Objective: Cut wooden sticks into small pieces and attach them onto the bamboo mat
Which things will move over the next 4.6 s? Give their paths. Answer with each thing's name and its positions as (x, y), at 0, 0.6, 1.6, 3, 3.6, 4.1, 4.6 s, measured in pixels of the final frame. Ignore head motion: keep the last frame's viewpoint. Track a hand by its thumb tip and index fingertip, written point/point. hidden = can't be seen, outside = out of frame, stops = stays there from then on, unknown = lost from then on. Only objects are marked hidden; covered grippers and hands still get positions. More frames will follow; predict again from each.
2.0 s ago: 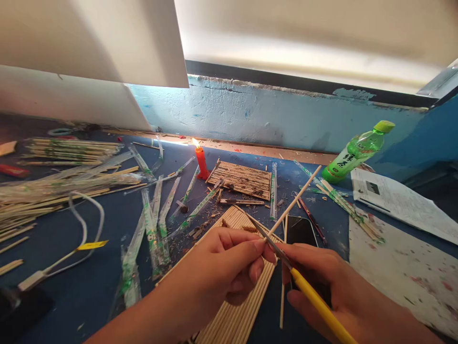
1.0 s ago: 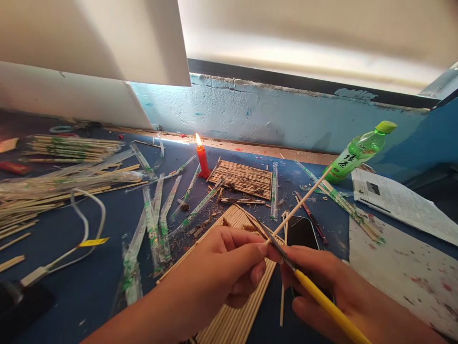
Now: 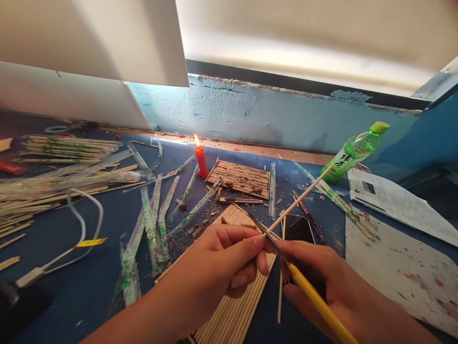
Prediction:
long wooden stick: (298, 200) (303, 205) (300, 205) (302, 207) (294, 204) (298, 207) (308, 201)
left hand: (273, 236)/(268, 273) (274, 241)/(272, 269) (270, 241)/(269, 269) (272, 241)/(265, 276) (271, 240)/(269, 275) (282, 244)/(271, 278) (278, 244)/(273, 269)
right hand: (289, 302)/(268, 244) (285, 304)/(262, 249) (281, 303)/(258, 258) (285, 295)/(261, 255) (285, 295)/(266, 261) (282, 300)/(256, 257) (292, 295)/(263, 246)

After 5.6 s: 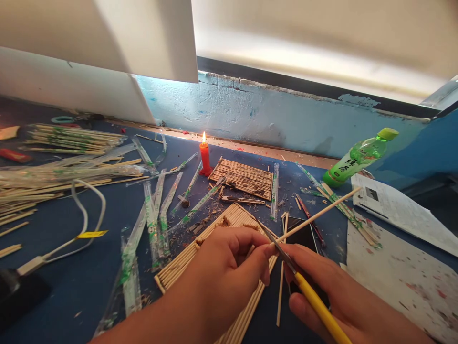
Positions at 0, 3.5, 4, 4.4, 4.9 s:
yellow and red handled scissors: (299, 279) (338, 233) stops
long wooden stick: (315, 217) hidden (308, 210) (308, 237) (311, 232)
right hand: (286, 294)/(263, 255) (247, 125)/(242, 123) (355, 171)/(359, 171) (331, 204)/(323, 197) (333, 199)/(326, 194)

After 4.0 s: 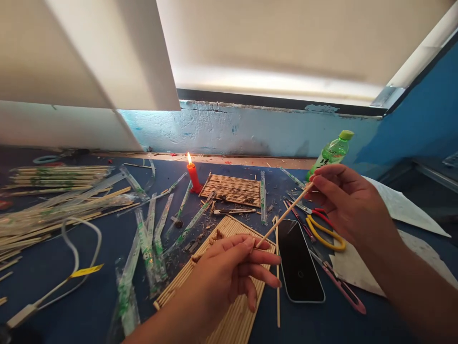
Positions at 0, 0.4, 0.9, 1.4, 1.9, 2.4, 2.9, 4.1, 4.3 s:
long wooden stick: (286, 213) (288, 237) (291, 232) (292, 227) (303, 227) (293, 224) (291, 219) (282, 218) (281, 218)
left hand: (255, 238)/(265, 248) (271, 254)/(285, 268) (267, 256)/(287, 276) (267, 252)/(284, 264) (273, 250)/(288, 266) (269, 254)/(291, 271) (272, 253)/(293, 275) (278, 265)/(294, 296) (278, 267)/(293, 297)
right hand: (315, 175)/(319, 175) (302, 205)/(297, 200) (305, 200)/(300, 197) (307, 199)/(303, 196) (274, 256)/(270, 249) (269, 254)/(272, 256) (270, 257)/(274, 257) (270, 266)/(278, 265) (270, 268)/(278, 266)

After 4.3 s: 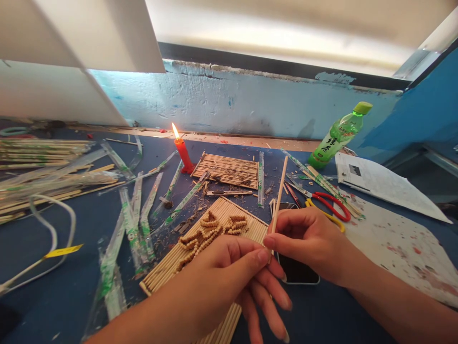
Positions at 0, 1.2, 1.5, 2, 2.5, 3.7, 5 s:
yellow and red handled scissors: (322, 204) (314, 207) (316, 208) (319, 227) (275, 251) (272, 250) (277, 251)
long wooden stick: (279, 199) (267, 187) (261, 175) (263, 157) (290, 175) (286, 179) (274, 183)
left hand: (273, 251)/(287, 283) (276, 244)/(275, 264) (270, 235)/(269, 251) (234, 220)/(246, 229) (235, 233)/(247, 243) (235, 235)/(245, 249) (253, 221)/(253, 248)
right hand: (262, 252)/(272, 250) (317, 210)/(310, 197) (318, 210)/(316, 195) (304, 233)/(287, 192) (284, 265)/(256, 216) (276, 270)/(253, 236) (265, 277)/(239, 240)

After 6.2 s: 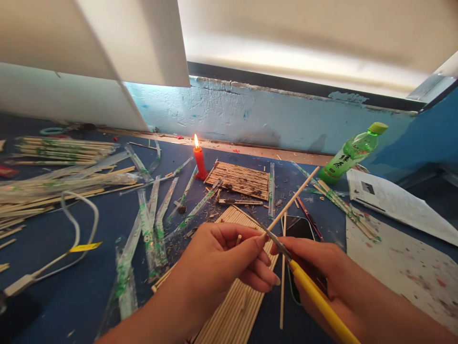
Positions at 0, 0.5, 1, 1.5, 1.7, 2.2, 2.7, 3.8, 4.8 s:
yellow and red handled scissors: (296, 269) (300, 270) (296, 271) (297, 268) (298, 270) (296, 271) (295, 268) (296, 272) (329, 202)
left hand: (276, 237)/(276, 256) (273, 235)/(276, 251) (276, 239)/(275, 253) (271, 231)/(275, 247) (274, 235)/(275, 249) (274, 233)/(273, 250) (277, 236)/(274, 248) (280, 238)/(270, 248) (276, 234)/(267, 250)
right hand: (287, 295)/(262, 263) (289, 289)/(266, 245) (286, 289)/(263, 251) (289, 286)/(267, 253) (289, 290)/(266, 248) (283, 287)/(272, 280) (284, 283)/(281, 283) (287, 285)/(280, 287) (328, 199)/(328, 189)

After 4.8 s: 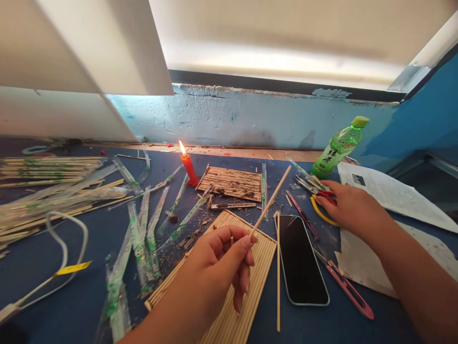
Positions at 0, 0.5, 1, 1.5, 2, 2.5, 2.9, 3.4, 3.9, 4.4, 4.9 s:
yellow and red handled scissors: (320, 198) (329, 205) stops
long wooden stick: (271, 201) (275, 246) (280, 230) (267, 254) stops
short wooden stick piece: (232, 242) hidden hidden hidden hidden hidden hidden hidden (249, 275) stops
left hand: (263, 236)/(256, 254) (265, 255)/(270, 265) (255, 234)/(264, 261) (262, 245)/(282, 281) (264, 244)/(283, 284) (265, 244)/(281, 283) (262, 246)/(281, 282) (263, 247)/(283, 276) (258, 245)/(285, 280) (257, 245)/(287, 282) (257, 246)/(288, 283)
right hand: (319, 195)/(319, 184) (287, 243)/(280, 239) (287, 236)/(276, 231) (280, 255)/(269, 258) (279, 257)/(265, 257) (281, 257)/(264, 255) (281, 258)/(265, 259) stops

